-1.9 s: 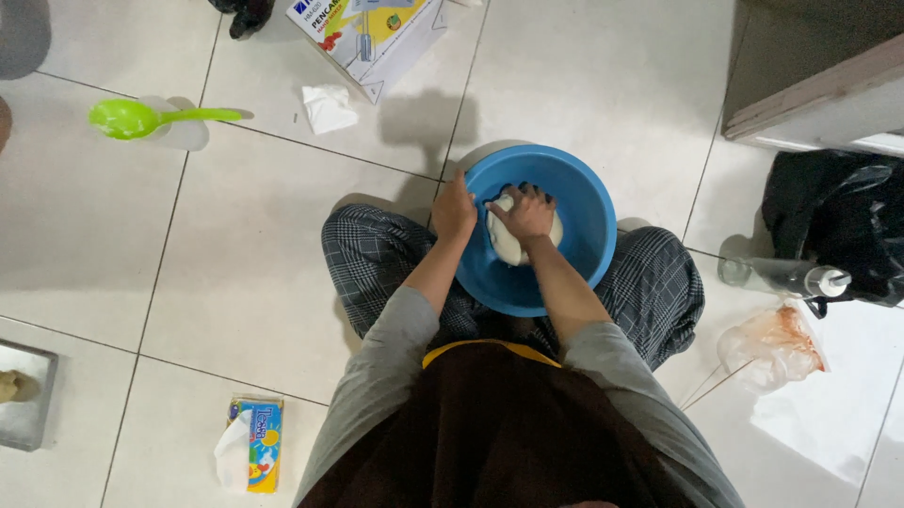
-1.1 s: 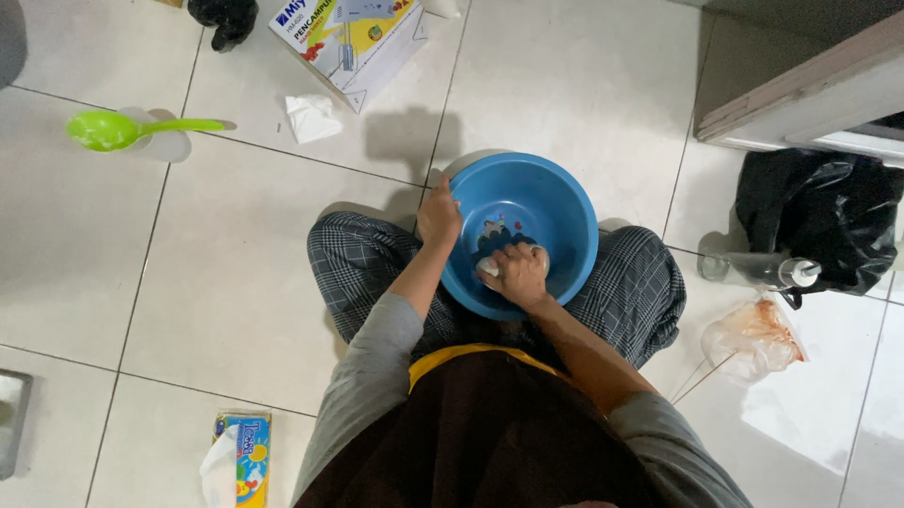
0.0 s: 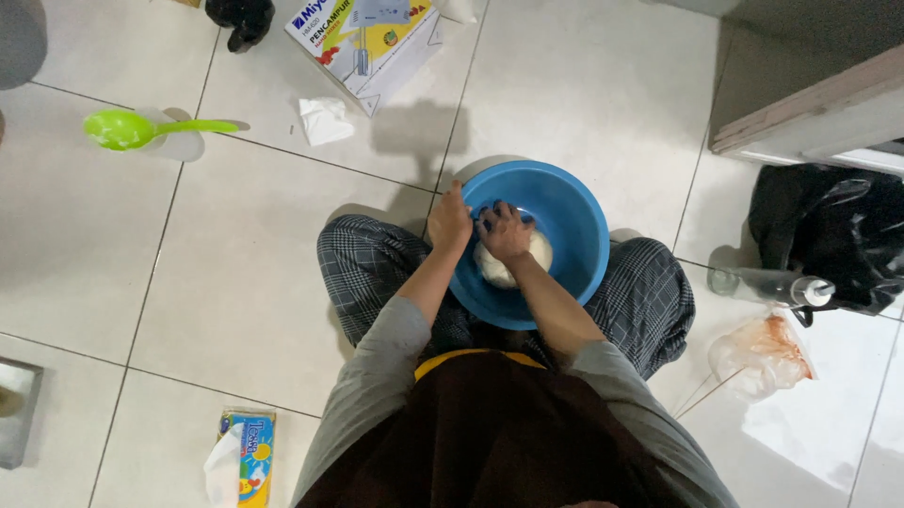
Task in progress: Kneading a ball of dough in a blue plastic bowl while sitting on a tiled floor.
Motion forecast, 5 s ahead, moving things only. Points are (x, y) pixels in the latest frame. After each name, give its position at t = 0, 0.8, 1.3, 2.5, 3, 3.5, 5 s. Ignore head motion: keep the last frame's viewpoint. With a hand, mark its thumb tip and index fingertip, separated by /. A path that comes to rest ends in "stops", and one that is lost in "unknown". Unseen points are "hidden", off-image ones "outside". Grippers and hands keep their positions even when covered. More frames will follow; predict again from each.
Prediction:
ball of white dough: (513, 258) (517, 279) (515, 262) (509, 296) (511, 278) (514, 260) (523, 253)
right hand: (480, 222)/(485, 218) (487, 275)/(501, 270) (484, 223)/(489, 227) (496, 288)/(502, 284) (484, 256)/(499, 261) (493, 214)/(499, 217) (549, 251)/(551, 245)

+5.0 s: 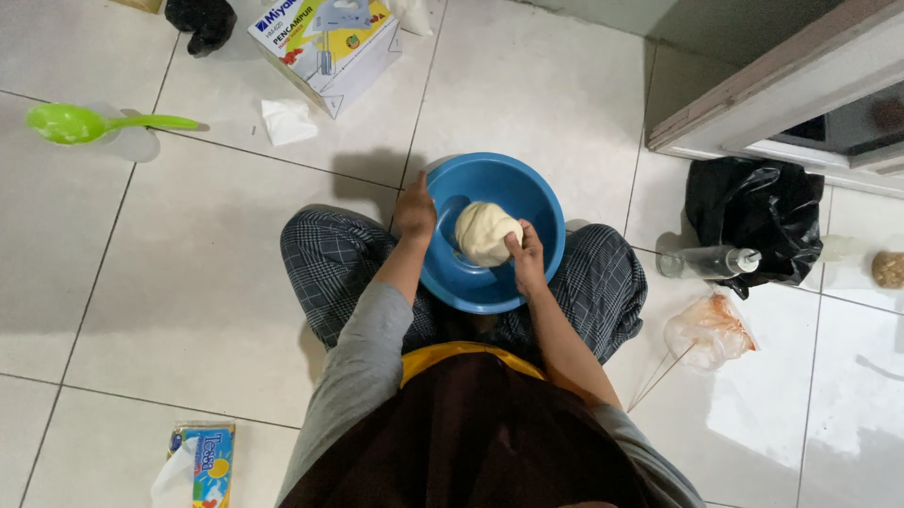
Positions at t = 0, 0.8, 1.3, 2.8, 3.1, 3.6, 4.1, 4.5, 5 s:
ball of white dough: (487, 233) (478, 239) (476, 245) (475, 235) (476, 248) (478, 270) (479, 263) (479, 253) (473, 242)
right hand: (511, 229)/(512, 225) (465, 199)/(485, 192) (455, 255)/(471, 240) (465, 194)/(470, 189) (464, 217)/(467, 215) (466, 245)/(477, 255) (444, 272)/(456, 250) (450, 238)/(451, 235) (442, 216)/(449, 217)

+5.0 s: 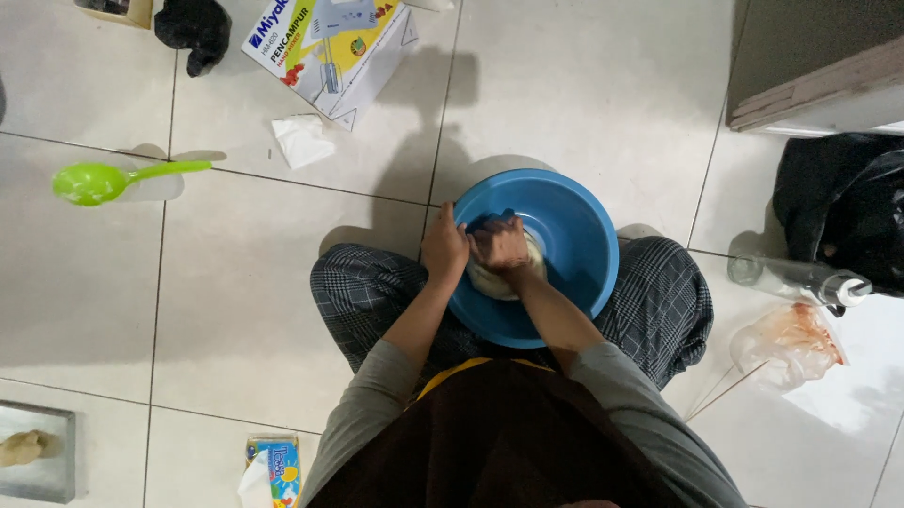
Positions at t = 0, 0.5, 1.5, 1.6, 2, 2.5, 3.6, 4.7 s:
ball of white dough: (506, 265) (506, 263) (511, 308) (511, 308) (508, 296) (513, 285) (509, 273) (505, 299)
right hand: (471, 239)/(479, 238) (472, 226)/(478, 230) (493, 300)/(513, 296) (493, 298)/(510, 288) (489, 286)/(497, 278) (485, 258)/(499, 266) (484, 225)/(494, 233) (506, 307)/(505, 271)

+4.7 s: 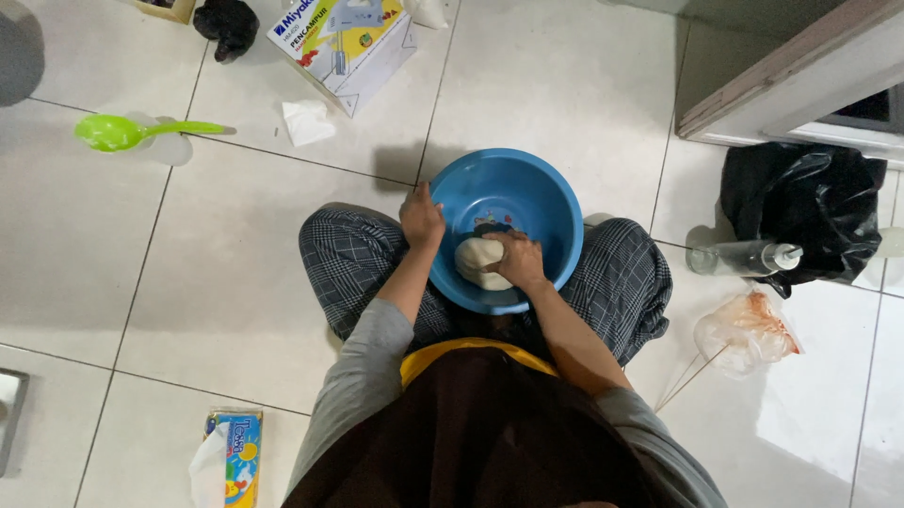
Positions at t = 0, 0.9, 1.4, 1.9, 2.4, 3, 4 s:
ball of white dough: (484, 262) (495, 244) (485, 232) (478, 230) (478, 220) (485, 207) (512, 191)
blue plastic bowl: (501, 231) (504, 235) (498, 220) (501, 203) (503, 204) (508, 197) (505, 209)
left hand: (441, 202)/(424, 181) (438, 216)/(419, 196) (428, 216)/(416, 206) (458, 150)/(440, 152) (459, 155)/(439, 160) (448, 167)/(441, 153) (455, 168)/(430, 167)
right hand: (485, 270)/(486, 235) (476, 257)/(471, 243) (492, 205)/(505, 188) (453, 249)/(463, 214) (465, 211)/(472, 201) (476, 170)/(482, 181) (503, 195)/(494, 176)

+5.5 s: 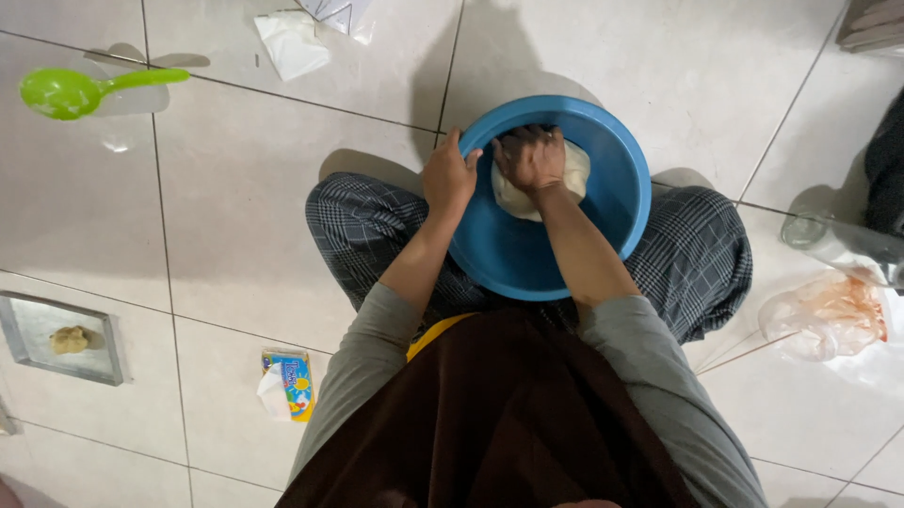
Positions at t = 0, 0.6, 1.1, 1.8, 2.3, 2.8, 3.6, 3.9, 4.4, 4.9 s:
ball of white dough: (541, 179) (541, 201) (527, 233) (528, 213) (521, 223) (527, 199) (523, 194) (514, 220) (545, 196) (526, 216)
blue plastic bowl: (547, 198) (543, 190) (540, 189) (539, 188) (544, 189) (548, 195) (547, 188) (545, 189) (545, 181) (550, 178)
right hand: (494, 143)/(506, 149) (511, 231)/(511, 184) (535, 229)/(557, 229) (509, 180)/(537, 144) (490, 253)/(498, 235) (483, 195)/(500, 172) (500, 175)/(505, 155) (506, 238)/(512, 203) (537, 215)/(569, 213) (568, 203)/(561, 197)

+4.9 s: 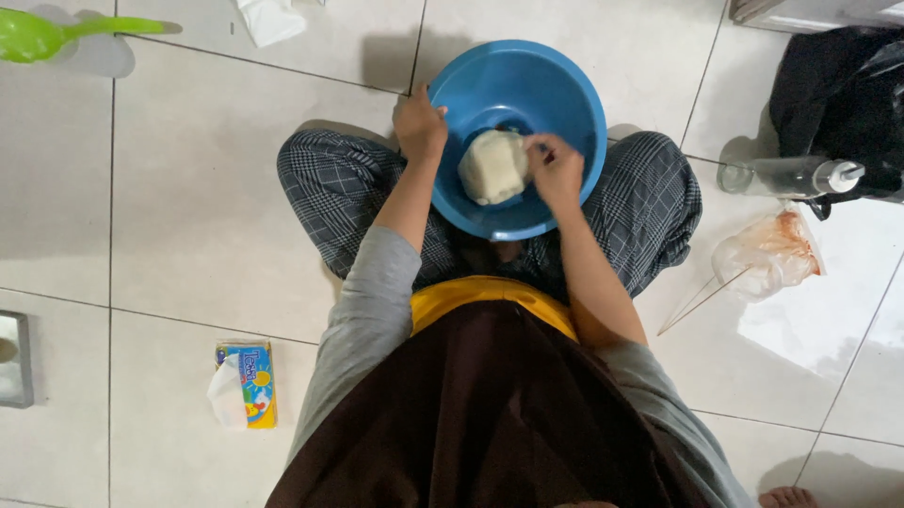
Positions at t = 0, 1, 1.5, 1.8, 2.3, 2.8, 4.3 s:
ball of white dough: (494, 167) (498, 127) (491, 151) (492, 137) (492, 138) (486, 153) (483, 154)
blue plastic bowl: (513, 140) (512, 136) (516, 140) (518, 142) (516, 140) (515, 140) (511, 160)
left hand: (439, 110)/(423, 93) (435, 111)/(423, 91) (442, 115)/(424, 90) (446, 113)/(421, 96) (441, 113)/(423, 92) (441, 111)/(425, 96) (460, 90)/(431, 93)
right hand: (532, 151)/(526, 144) (490, 151)/(501, 128) (461, 173)/(470, 166) (462, 132)/(468, 129) (478, 183)/(473, 145) (485, 96)/(488, 119) (457, 130)/(471, 118)

